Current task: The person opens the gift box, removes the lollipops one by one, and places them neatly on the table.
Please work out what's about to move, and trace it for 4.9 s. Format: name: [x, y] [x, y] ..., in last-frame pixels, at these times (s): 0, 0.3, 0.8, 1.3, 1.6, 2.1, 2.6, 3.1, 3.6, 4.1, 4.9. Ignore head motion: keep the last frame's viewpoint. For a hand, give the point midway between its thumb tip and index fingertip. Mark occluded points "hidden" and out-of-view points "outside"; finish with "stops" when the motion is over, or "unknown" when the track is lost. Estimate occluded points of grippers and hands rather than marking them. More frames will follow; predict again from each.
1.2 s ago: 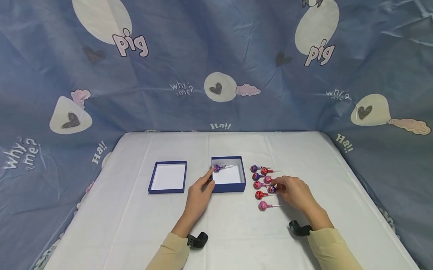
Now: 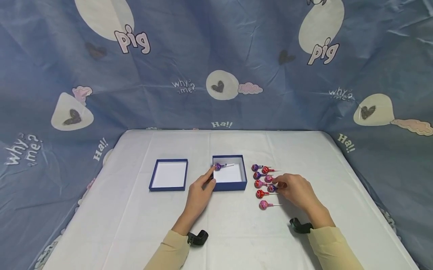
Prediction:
right hand: [272, 186] [271, 181] [257, 169] [232, 165] [225, 164] [215, 165] [214, 166] [214, 167] [216, 167] [218, 164] [221, 161]

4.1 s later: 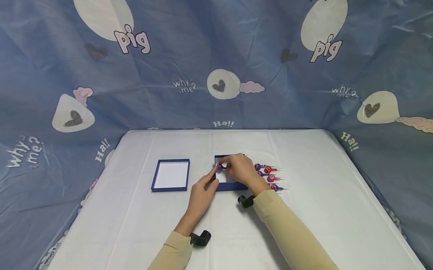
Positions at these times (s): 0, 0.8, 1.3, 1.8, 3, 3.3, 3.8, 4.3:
purple lollipop: [219, 168] [222, 163] [228, 161] [236, 161] [264, 171] [269, 172] [275, 181] [278, 192]
right hand: [220, 164] [223, 161] [229, 159] [237, 159] [264, 170] [271, 173] [278, 182] [281, 193]

